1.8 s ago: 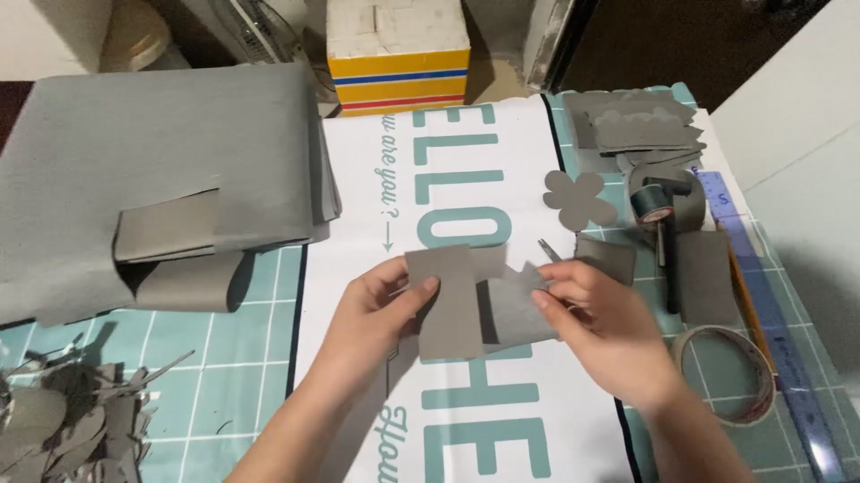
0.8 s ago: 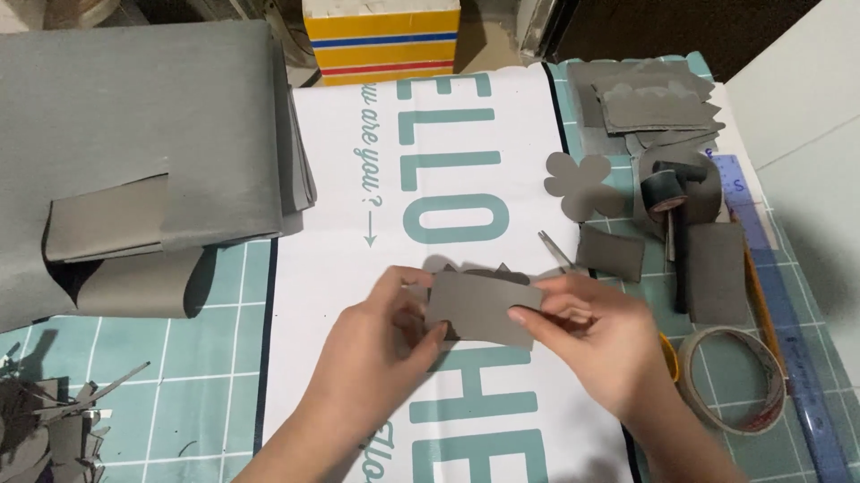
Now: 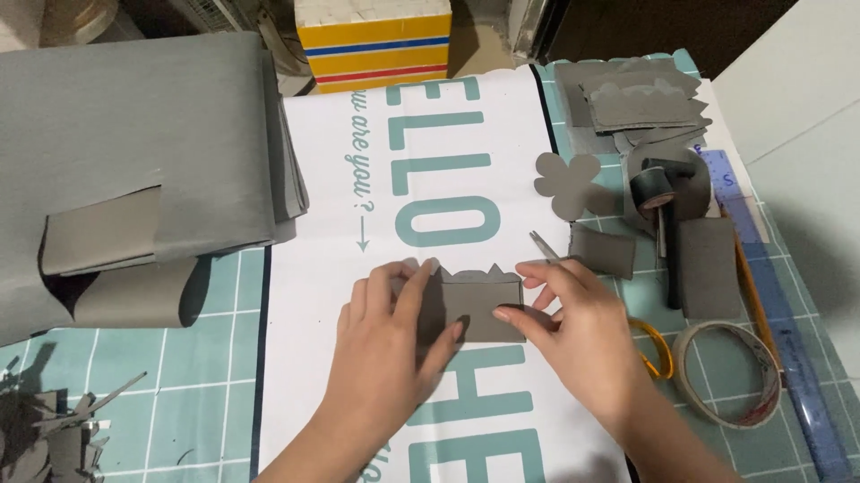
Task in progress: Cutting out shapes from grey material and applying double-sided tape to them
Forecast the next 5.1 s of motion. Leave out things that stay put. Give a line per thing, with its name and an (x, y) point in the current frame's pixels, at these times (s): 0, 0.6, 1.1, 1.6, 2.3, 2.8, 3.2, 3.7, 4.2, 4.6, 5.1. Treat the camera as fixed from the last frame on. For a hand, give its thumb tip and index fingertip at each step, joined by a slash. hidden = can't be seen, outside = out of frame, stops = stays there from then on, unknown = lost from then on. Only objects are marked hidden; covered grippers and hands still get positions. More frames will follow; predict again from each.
plain grey rectangle: (473, 313) (472, 319) (472, 313) (474, 315) (473, 317) (472, 320) (474, 320) (475, 320) (471, 317) (515, 279) (507, 354)
grey cutout with jagged edge: (472, 276) (470, 283) (471, 275) (473, 271) (474, 269) (472, 271) (473, 270) (474, 270) (470, 267) (440, 281) (477, 304)
left hand: (458, 326)/(432, 264) (461, 342)/(428, 282) (459, 333)/(445, 269) (445, 302)/(376, 332) (440, 302)/(382, 332) (440, 302)/(380, 333) (439, 303)/(379, 332) (440, 305)/(378, 331) (437, 303)/(376, 329) (424, 298)/(427, 285) (462, 319)/(473, 341)
right hand: (503, 313)/(522, 273) (503, 317)/(516, 280) (511, 313)/(537, 328) (514, 311)/(533, 293) (516, 320)/(527, 312) (522, 302)/(528, 302) (525, 299)/(531, 297) (525, 299)/(532, 299) (515, 328)/(519, 298) (549, 289)/(564, 270) (500, 364)/(515, 255)

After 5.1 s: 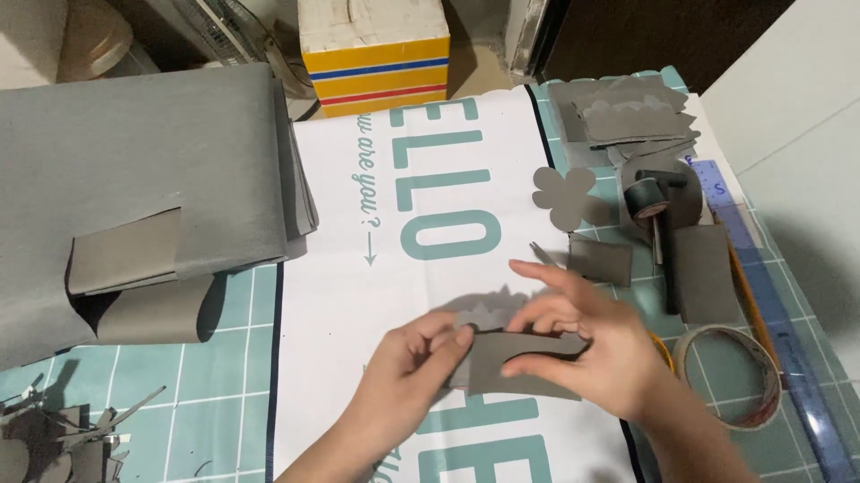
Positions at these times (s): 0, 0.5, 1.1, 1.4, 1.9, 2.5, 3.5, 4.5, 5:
plain grey rectangle: (511, 362) (497, 331) (492, 328) (491, 327) (491, 328) (491, 329) (494, 331) (487, 334) (480, 327)
grey cutout with jagged edge: (481, 315) (484, 283) (491, 280) (490, 279) (490, 280) (490, 281) (491, 282) (484, 285) (475, 280)
left hand: (467, 330)/(478, 350) (455, 324)/(470, 294) (443, 322)/(475, 301) (440, 321)/(456, 334) (442, 321)/(472, 309) (442, 322)/(472, 313) (455, 335)/(479, 305) (458, 326)/(458, 327) (449, 321)/(378, 345)
right hand: (505, 373)/(515, 267) (524, 336)/(523, 291) (530, 315)/(582, 339) (535, 311)/(589, 340) (533, 312)/(591, 343) (534, 311)/(594, 337) (535, 312)/(590, 343) (530, 315)/(584, 344) (557, 289)/(529, 305)

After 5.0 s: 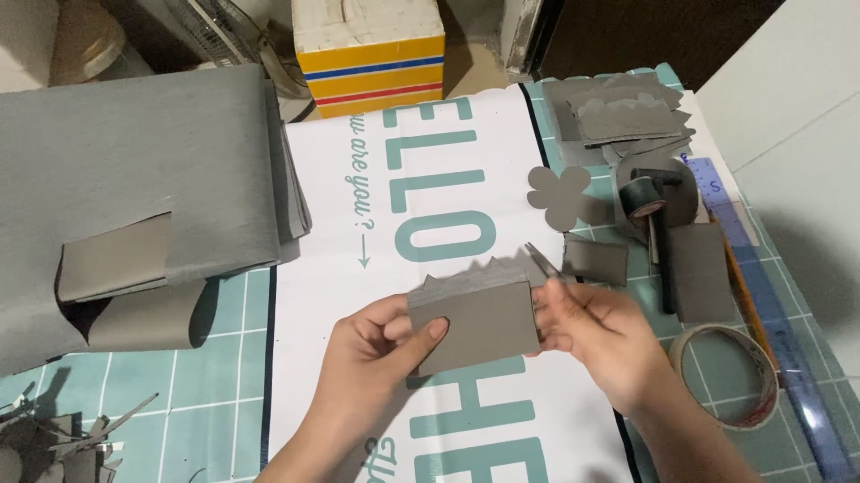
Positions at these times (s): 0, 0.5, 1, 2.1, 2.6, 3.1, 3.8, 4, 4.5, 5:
grey cutout with jagged edge: (469, 282) (467, 280) (470, 282) (454, 321) (464, 323) (458, 318) (469, 323) (468, 322) (468, 327) (443, 332)
left hand: (443, 323)/(372, 349) (439, 322)/(368, 347) (442, 324)/(371, 349) (407, 338)/(434, 330) (446, 352)/(443, 319) (462, 358)/(463, 303) (510, 385)/(489, 304) (511, 387)/(486, 303) (514, 391)/(486, 303) (467, 377)/(469, 355)
right hand: (552, 289)/(524, 306) (527, 321)/(530, 311) (528, 321)/(533, 305) (508, 326)/(500, 329) (510, 335)/(501, 328) (520, 362)/(499, 338) (517, 365)/(495, 329) (526, 359)/(496, 336) (507, 316)/(489, 293) (476, 367)/(480, 331)

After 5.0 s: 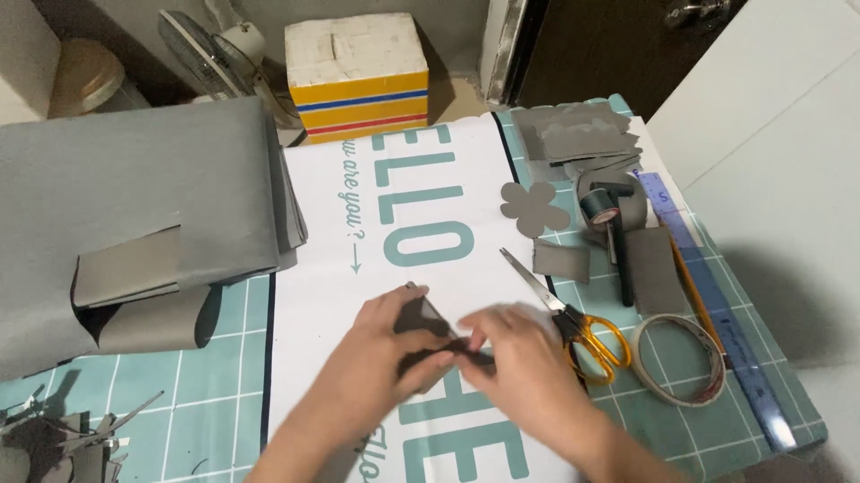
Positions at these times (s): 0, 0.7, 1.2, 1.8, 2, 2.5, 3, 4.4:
plain grey rectangle: hidden (418, 362) (418, 343) (322, 287) (327, 297) stops
grey cutout with jagged edge: (427, 322) (403, 316) (470, 356) (458, 325) stops
white double-sided tape roll: (679, 360) (679, 360) (679, 360) (679, 360) (674, 359) (510, 365) (463, 348) (440, 331)
left hand: (450, 364)/(452, 347) (379, 312)/(394, 320) (426, 397)/(442, 272) (382, 322)/(402, 289) (415, 331)/(442, 299) (469, 377)/(498, 343) (427, 328)/(462, 307) (451, 352)/(463, 344)
right hand: (459, 360)/(462, 328) (475, 329)/(469, 326) (502, 350)/(504, 334) (621, 327)/(631, 310) (631, 400)/(661, 381) (473, 396)/(491, 409) (508, 377)/(502, 351) unknown

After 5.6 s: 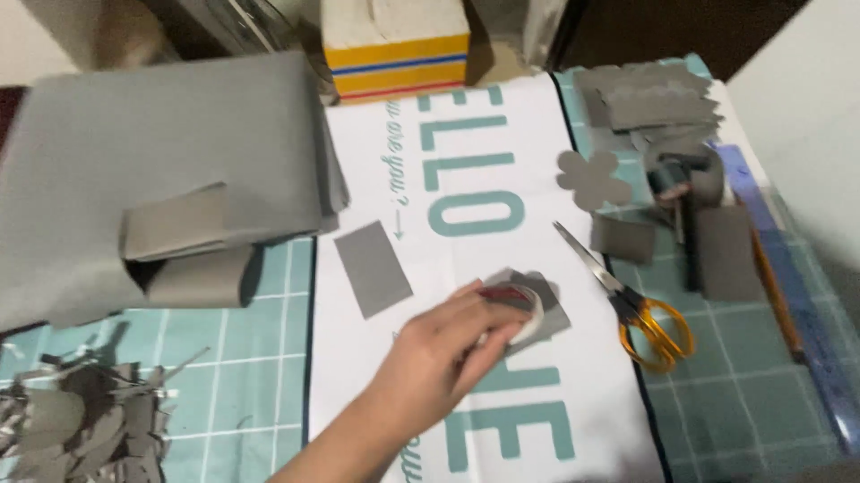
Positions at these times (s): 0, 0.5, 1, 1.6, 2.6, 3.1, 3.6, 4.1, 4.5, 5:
white double-sided tape roll: (504, 317) (519, 326) (539, 344) (517, 314) (498, 296) (495, 295) (495, 297) (492, 302) (485, 303) (487, 311)
left hand: (510, 336)/(522, 326) (498, 319)/(527, 312) (522, 357)/(545, 323) (510, 342)/(532, 341) (537, 364)/(527, 331) (536, 363)/(525, 330) (534, 360)/(525, 330) (535, 366)/(525, 336) (520, 340)/(509, 331) (524, 343)/(507, 334)

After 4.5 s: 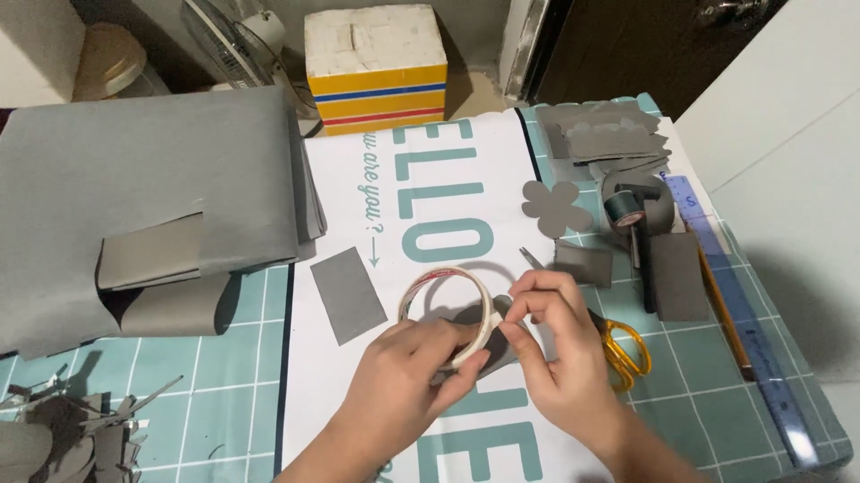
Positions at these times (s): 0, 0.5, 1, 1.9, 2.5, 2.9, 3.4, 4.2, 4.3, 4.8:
white double-sided tape roll: (446, 318) (449, 326) (449, 325) (450, 317) (420, 356) (435, 359) (421, 354) (406, 355) (408, 354) (419, 358)
orange-handled scissors: (593, 322) (593, 322) (593, 322) (593, 322) (593, 322) (593, 322) (589, 322) (582, 452) (567, 452) (512, 427)
left hand: (480, 353)/(471, 345) (485, 356)/(469, 348) (484, 353)/(479, 307) (472, 357)/(456, 350) (464, 379)/(453, 381) (473, 384)/(479, 377) (441, 365)/(450, 358) (432, 360)/(435, 342) (433, 361)/(434, 346) (450, 369)/(451, 349)
right hand: (515, 322)/(514, 318) (503, 323)/(507, 301) (511, 326)/(514, 314) (550, 305)/(585, 292) (563, 357)/(597, 329) (583, 377)/(618, 372) (610, 363)/(629, 351) (602, 463)/(597, 474) (582, 463)/outside (499, 481)/(522, 472)

